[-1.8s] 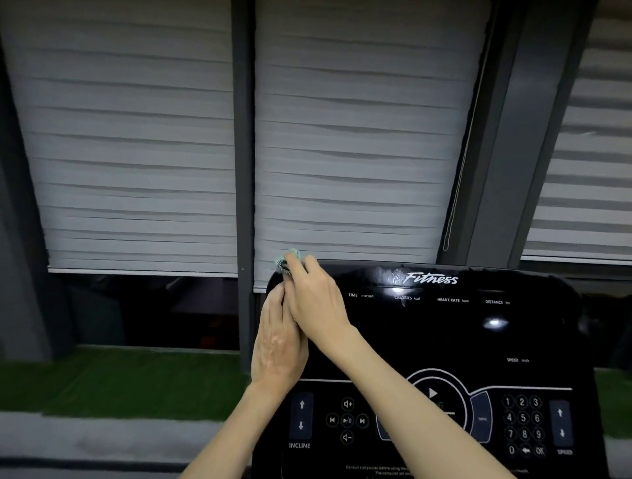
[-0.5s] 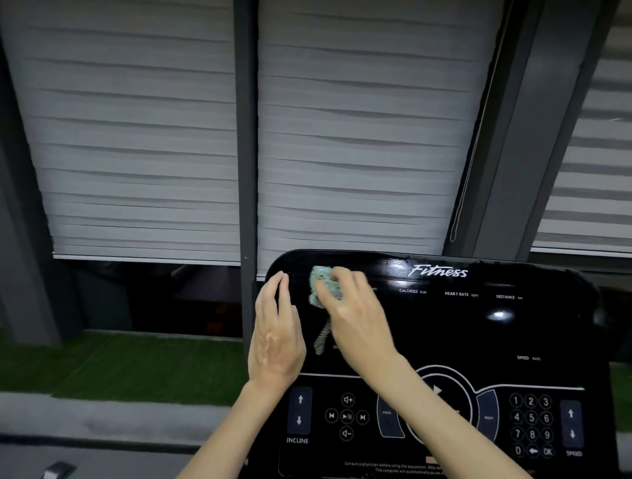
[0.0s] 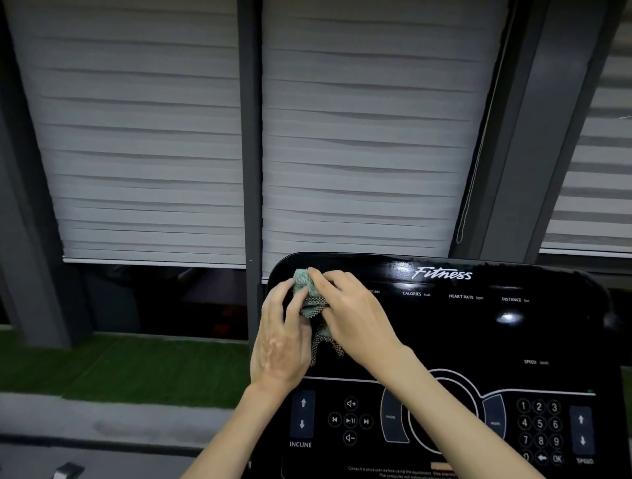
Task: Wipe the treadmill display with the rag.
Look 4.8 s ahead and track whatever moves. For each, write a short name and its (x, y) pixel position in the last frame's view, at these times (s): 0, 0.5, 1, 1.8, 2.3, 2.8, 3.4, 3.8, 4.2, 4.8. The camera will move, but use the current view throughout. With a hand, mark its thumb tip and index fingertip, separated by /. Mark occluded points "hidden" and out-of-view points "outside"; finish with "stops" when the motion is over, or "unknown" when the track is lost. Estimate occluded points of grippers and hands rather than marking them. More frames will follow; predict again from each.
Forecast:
green rag with checkered trim: (310, 294) (328, 285) (303, 283) (367, 283) (496, 297) (481, 294) (464, 281) (565, 292) (539, 271) (443, 252)
left hand: (298, 317)/(299, 284) (295, 309)/(283, 278) (288, 308)/(282, 279) (333, 283)/(323, 250) stops
right hand: (333, 310)/(311, 269) (344, 307)/(330, 278) (323, 294)/(305, 282) (380, 300)/(364, 280) (514, 330)/(494, 296) (499, 318)/(478, 288) (477, 302)/(462, 277) (577, 322)/(562, 288) (556, 301)/(541, 266) (441, 263)/(435, 245)

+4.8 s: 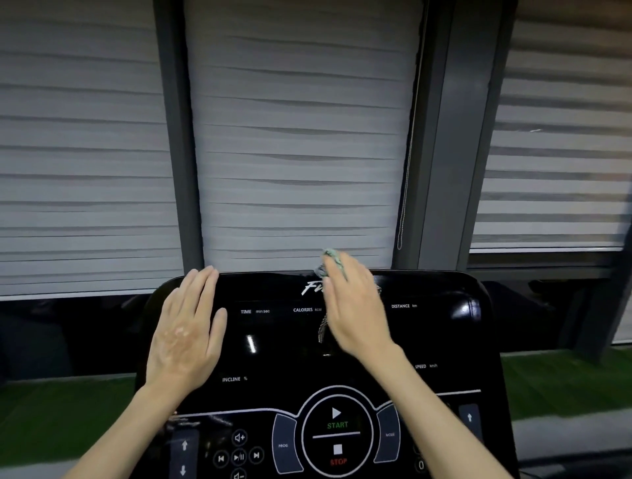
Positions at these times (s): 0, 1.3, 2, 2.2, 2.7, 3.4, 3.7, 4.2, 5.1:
green rag with checkered trim: (332, 265) (296, 264) (164, 296) (173, 336) (182, 350) (186, 362) outside outside outside
left hand: (220, 308)/(209, 273) (182, 322)/(186, 284) (130, 313)/(141, 281) (137, 334)/(153, 303) (175, 358)/(187, 332) (176, 374)/(185, 346) outside/(176, 462) outside (181, 385)/(188, 347)
right hand: (327, 276)/(327, 258) (277, 274)/(296, 265) (165, 344)/(152, 306) (174, 374)/(141, 342) (195, 330)/(207, 272) (230, 299)/(245, 264) (211, 379)/(214, 335) outside outside

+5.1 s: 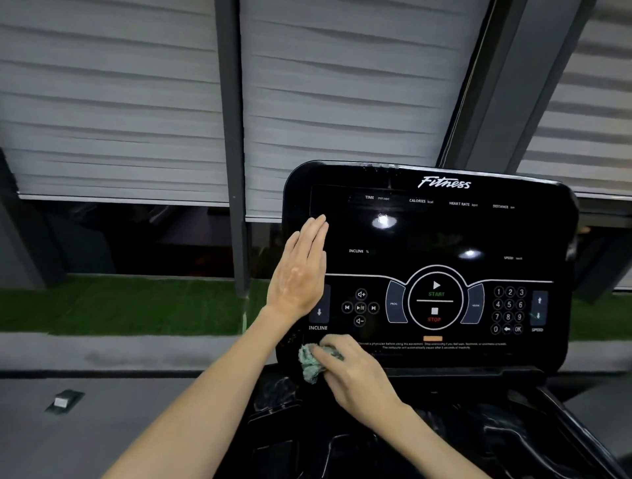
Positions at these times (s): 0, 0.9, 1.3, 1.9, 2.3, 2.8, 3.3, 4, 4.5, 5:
green rag with checkered trim: (317, 361) (352, 368) (322, 376) (388, 370) (369, 365) (447, 365) (430, 363) (430, 362) (488, 355) (449, 362)
left hand: (317, 251)/(318, 223) (317, 264)/(316, 233) (317, 265)/(315, 233) (318, 264)/(315, 233) (318, 264)/(315, 234) (317, 264)/(315, 233) (317, 264)/(314, 233) (367, 258)/(373, 233) (425, 213)/(419, 177) (422, 212)/(418, 177)
right hand: (331, 363)/(313, 346) (374, 372)/(354, 361) (321, 404)/(306, 387) (410, 382)/(393, 365) (351, 375)/(344, 363) (457, 392)/(439, 368) (440, 387)/(421, 368) (438, 390)/(422, 373) (506, 388)/(483, 364) (470, 391)/(447, 375)

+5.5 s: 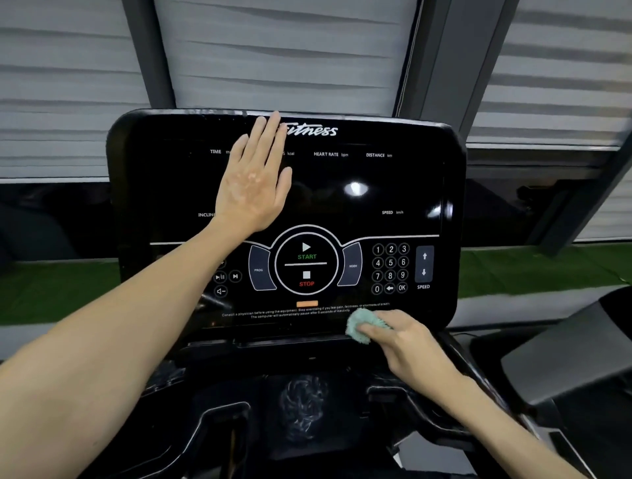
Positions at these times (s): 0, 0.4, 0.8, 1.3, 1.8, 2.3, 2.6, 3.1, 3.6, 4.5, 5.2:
green rag with checkered trim: (366, 325) (264, 342) (288, 337) (204, 334) (213, 339) (223, 344) (297, 343) (212, 344) (289, 344) (370, 333) (403, 330)
right hand: (379, 340)/(357, 326) (265, 357)/(260, 329) (294, 354)/(286, 331) (179, 368)/(171, 353) (214, 362)/(196, 328) (246, 357)/(219, 351) (310, 360)/(292, 346) (231, 355)/(199, 345) (301, 364)/(277, 342) (386, 347)/(358, 329) (417, 350)/(396, 322)

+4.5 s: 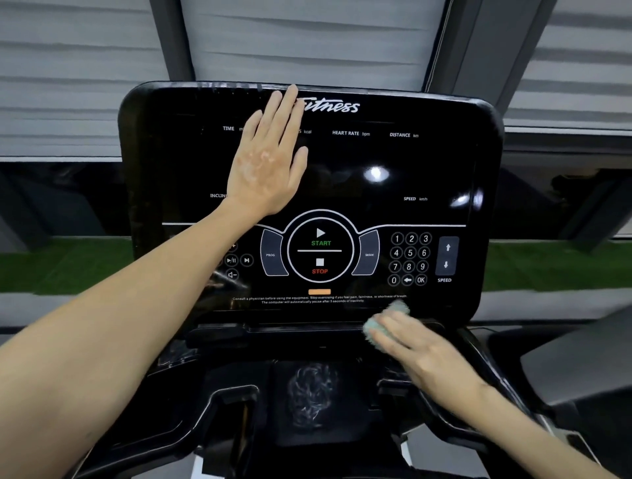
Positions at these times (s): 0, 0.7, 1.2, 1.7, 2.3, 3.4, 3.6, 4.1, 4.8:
green rag with checkered trim: (384, 325) (419, 324) (405, 325) (365, 323) (391, 329) (317, 328) (373, 328) (418, 321) (477, 273)
left hand: (301, 146)/(294, 99) (301, 145)/(294, 99) (300, 145)/(292, 99) (300, 145)/(293, 99) (298, 145)/(291, 97) (300, 147)/(292, 100) (300, 147)/(292, 101) (302, 148)/(293, 101) (491, 250)/(489, 235)
right hand: (400, 340)/(371, 320) (433, 345)/(412, 316) (417, 344)/(393, 319) (366, 341)/(350, 322) (417, 353)/(381, 331) (332, 352)/(305, 324) (397, 355)/(364, 324) (420, 330)/(408, 296) (491, 253)/(463, 246)

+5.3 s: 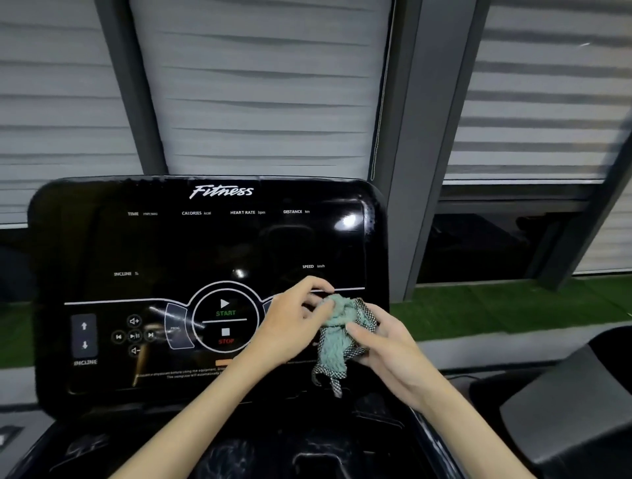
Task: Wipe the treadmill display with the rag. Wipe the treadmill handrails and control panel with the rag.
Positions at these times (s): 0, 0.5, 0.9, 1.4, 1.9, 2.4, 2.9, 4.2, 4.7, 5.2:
green rag with checkered trim: (342, 334) (295, 344) (197, 358) outside outside outside (3, 454) (60, 424) outside (87, 413)
left hand: (334, 298)/(338, 293) (295, 316)/(296, 301) (198, 327)/(194, 323) outside/(2, 408) outside outside (8, 451)/(6, 442) (50, 430)/(79, 411) outside (89, 412)/(107, 390)
right hand: (344, 326)/(339, 307) (299, 313)/(295, 322) (191, 358)/(192, 334) (40, 434)/outside outside outside outside (41, 309)/(36, 262) (37, 309)/(33, 262) (44, 309)/(41, 262)

